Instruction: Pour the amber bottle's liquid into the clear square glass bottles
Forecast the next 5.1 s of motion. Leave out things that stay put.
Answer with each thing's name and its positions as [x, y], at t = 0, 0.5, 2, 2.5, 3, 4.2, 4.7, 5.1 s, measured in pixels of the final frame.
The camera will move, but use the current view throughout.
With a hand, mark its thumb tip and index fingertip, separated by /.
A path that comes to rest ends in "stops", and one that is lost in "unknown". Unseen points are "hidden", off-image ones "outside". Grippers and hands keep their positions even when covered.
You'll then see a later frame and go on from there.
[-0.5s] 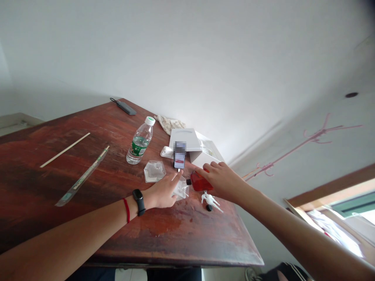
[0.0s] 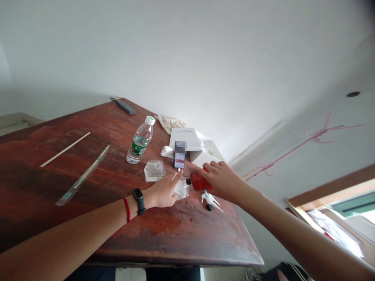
amber bottle: [200, 182] [200, 182] [200, 182] [200, 182] [202, 184] [195, 175] stops
right hand: [206, 184]/[197, 171] [207, 183]/[197, 172] [207, 182]/[195, 169] [207, 183]/[196, 171] [205, 194]/[198, 174] [190, 180]/[194, 168] stops

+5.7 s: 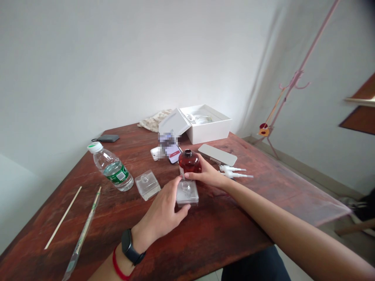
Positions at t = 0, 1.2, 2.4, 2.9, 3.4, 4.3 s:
right hand: [185, 177]/[184, 157] [203, 147]/[202, 151] [207, 165]/[200, 157] [208, 164]/[202, 159] [210, 166]/[205, 161] unknown

